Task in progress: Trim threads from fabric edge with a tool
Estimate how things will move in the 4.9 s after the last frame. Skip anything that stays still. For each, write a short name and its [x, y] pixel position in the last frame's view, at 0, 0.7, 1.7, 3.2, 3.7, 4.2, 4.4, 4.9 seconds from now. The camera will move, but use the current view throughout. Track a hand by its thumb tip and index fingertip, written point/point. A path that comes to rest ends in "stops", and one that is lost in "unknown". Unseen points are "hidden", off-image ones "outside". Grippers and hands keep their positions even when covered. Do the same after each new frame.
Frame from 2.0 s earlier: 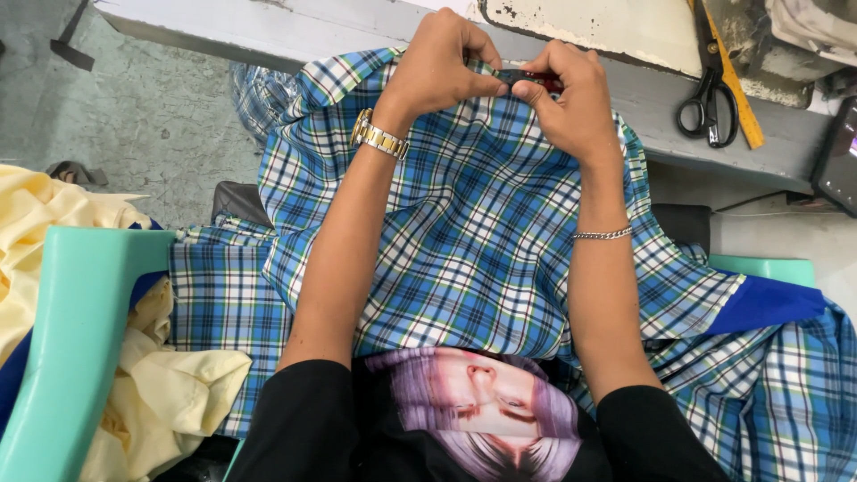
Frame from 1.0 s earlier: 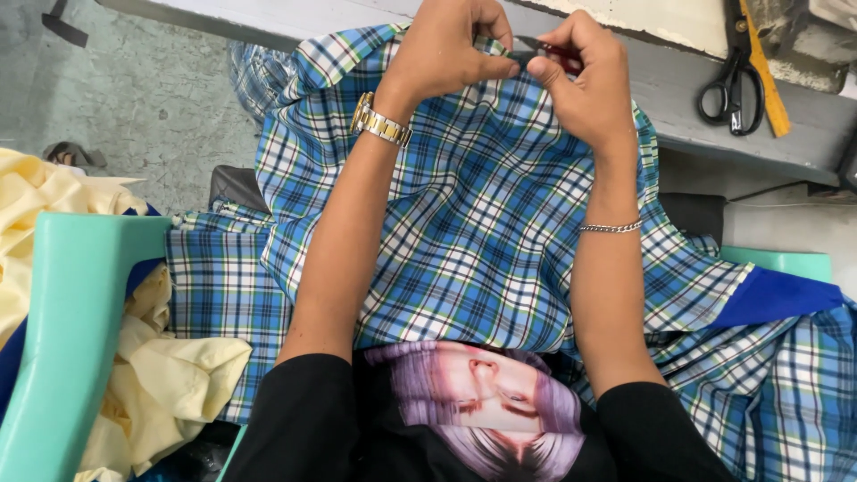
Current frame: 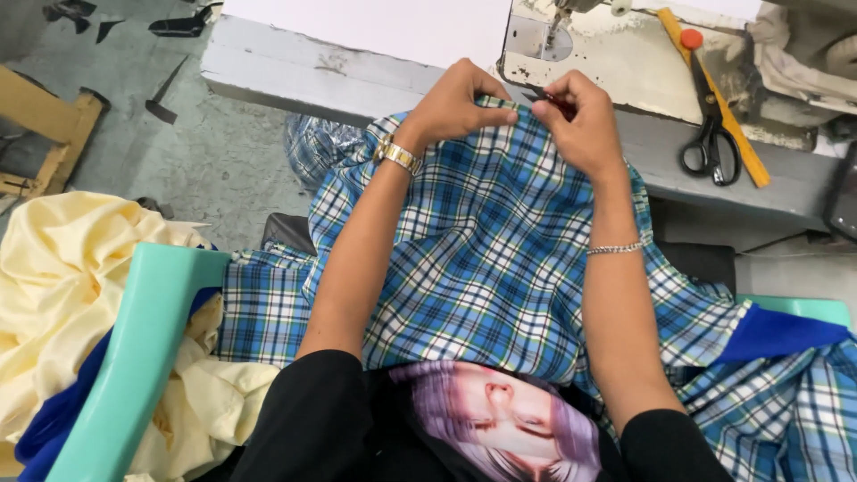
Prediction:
blue plaid garment: [489, 248] [491, 245] [501, 257] [500, 255] [506, 255] [485, 245] stops
red thread snips: [552, 100] [545, 113] [532, 122] [532, 121] [535, 121] [514, 110] [515, 103] [536, 95]
left hand: [528, 118]/[510, 123] [518, 125]/[508, 125] [521, 106]/[496, 128] [521, 107]/[496, 128] [525, 105]/[498, 128] [520, 95]/[477, 124] [511, 86]/[485, 120] [520, 124]/[476, 134]
right hand: [532, 102]/[544, 102] [525, 119]/[526, 105] [645, 108]/[659, 93] outside [751, 138]/[737, 136] [523, 109]/[508, 111] [520, 112]/[509, 109] [542, 90]/[521, 106]

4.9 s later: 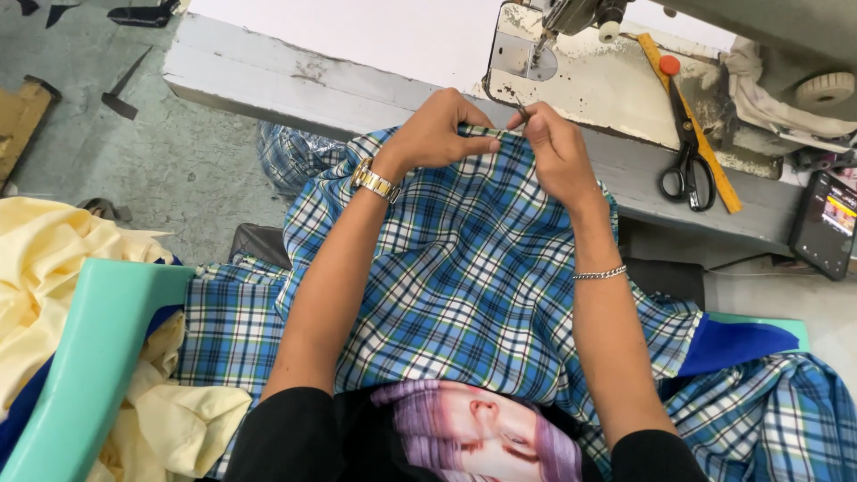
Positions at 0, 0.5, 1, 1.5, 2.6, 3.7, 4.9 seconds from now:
red thread snips: [526, 118] [517, 131] [520, 139] [516, 144] [512, 145] stops
left hand: [508, 146]/[463, 154] [499, 144]/[504, 139] [496, 146]/[505, 139] [497, 147]/[505, 141] [505, 152]/[484, 163] stops
right hand: [533, 115]/[510, 127] [518, 122]/[503, 131] [511, 129]/[498, 138] [508, 137]/[496, 141] [503, 145]/[498, 146] [504, 150]/[496, 149] [503, 153]/[496, 152]

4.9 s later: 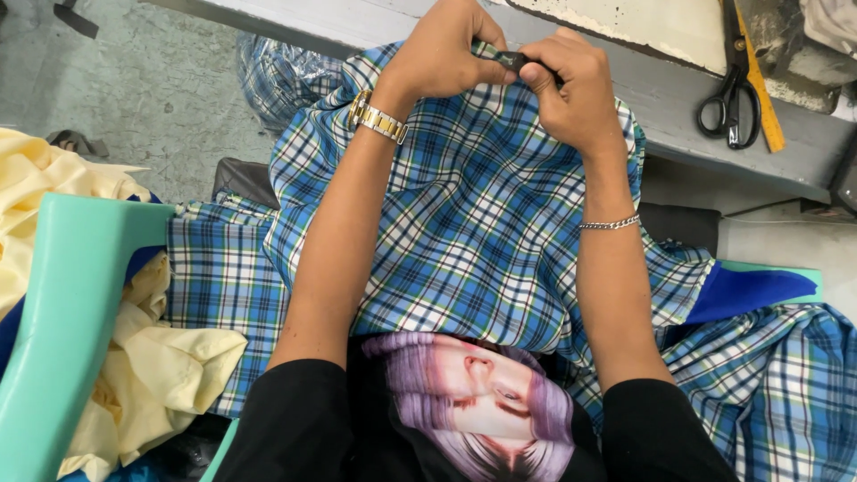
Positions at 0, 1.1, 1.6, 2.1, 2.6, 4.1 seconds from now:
left hand: [518, 74]/[490, 83] [514, 74]/[471, 74] [515, 74]/[472, 75] [518, 75]/[471, 67] [520, 71]/[471, 64] [512, 70]/[453, 56]
right hand: [523, 70]/[513, 71] [521, 69]/[516, 73] [520, 67]/[516, 75] [518, 65]/[517, 76] [515, 64]/[516, 75] [525, 63]/[538, 83]

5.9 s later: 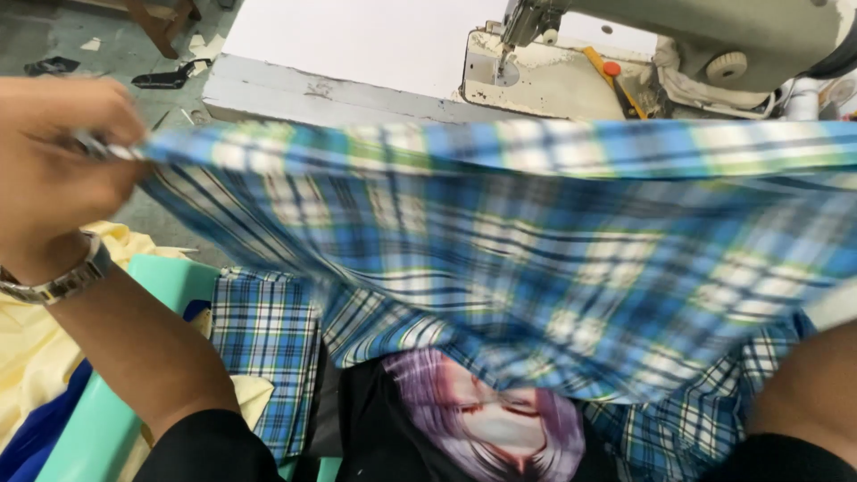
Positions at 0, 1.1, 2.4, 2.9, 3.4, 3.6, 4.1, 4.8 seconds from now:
blue plaid garment: [495, 248] [537, 283] [538, 313] [537, 318] stops
red thread snips: hidden [610, 165] [577, 263] [568, 259] [565, 259] stops
left hand: [164, 153]/[129, 174] [530, 201]/[502, 213] [564, 263]/[568, 257] [563, 264]/[567, 256] [565, 263]/[566, 260] [565, 265]/[565, 260] [561, 268]/[563, 260] [559, 270]/[563, 263]

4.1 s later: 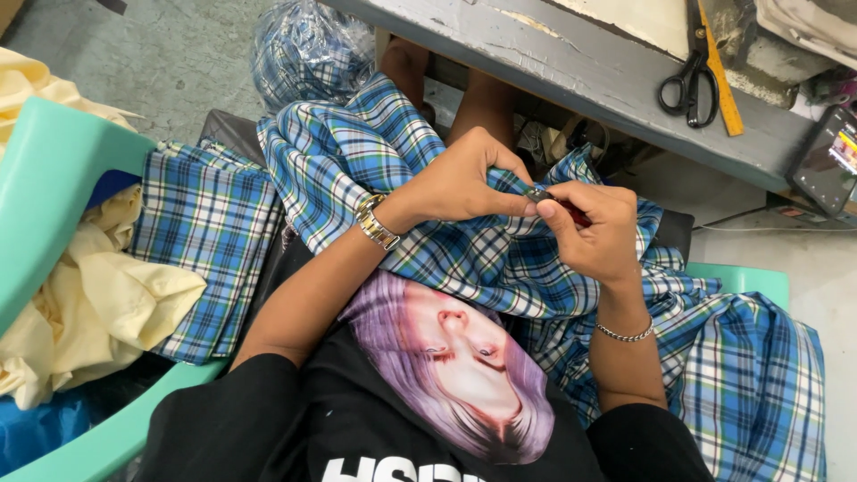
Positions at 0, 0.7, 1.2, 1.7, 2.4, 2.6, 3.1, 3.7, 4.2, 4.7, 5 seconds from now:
red thread snips: [552, 199] [548, 201] [548, 200] [552, 202] [555, 202] [556, 201] [556, 199] [551, 200] [545, 200] [575, 205] [598, 191]
left hand: [544, 205]/[548, 196] [541, 208]/[547, 200] [541, 204]/[539, 199] [544, 204]/[540, 201] [537, 201]/[537, 199] [536, 201]/[535, 196] [534, 200]/[531, 198] [535, 201]/[535, 194] [534, 201]/[525, 200] [509, 195]/[468, 185] [504, 197]/[456, 193]
right hand: [538, 195]/[538, 206] [538, 195]/[535, 211] [533, 193]/[532, 207] [531, 193]/[533, 206] [530, 189]/[530, 203] [528, 190]/[531, 201] [529, 189]/[533, 199] [528, 188]/[530, 201] [524, 188]/[529, 202] [551, 192]/[547, 211] [589, 197]/[577, 201]

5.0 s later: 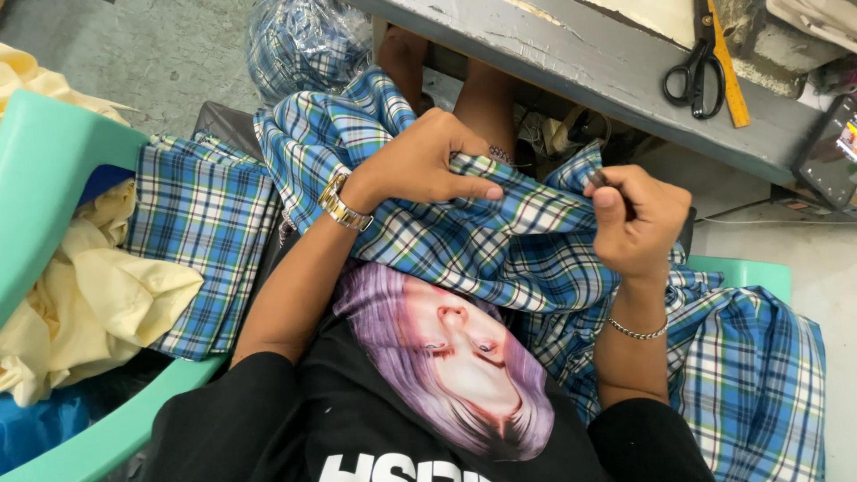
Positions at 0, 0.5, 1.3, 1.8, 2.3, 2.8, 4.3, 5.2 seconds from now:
red thread snips: [603, 183] [582, 178] [578, 194] [572, 191] [570, 189] [572, 191] [544, 199] [537, 197]
left hand: [506, 190]/[458, 186] [543, 196]/[548, 191] [531, 187]/[540, 177] [529, 187]/[537, 180] [530, 187]/[539, 179] [529, 189]/[539, 181] [530, 182]/[507, 208] [525, 181]/[510, 203]
right hand: [594, 190]/[581, 194] [593, 182]/[568, 180] [580, 197]/[564, 191] [569, 194]/[560, 192] [564, 191]/[559, 191] [565, 192]/[557, 194] outside outside

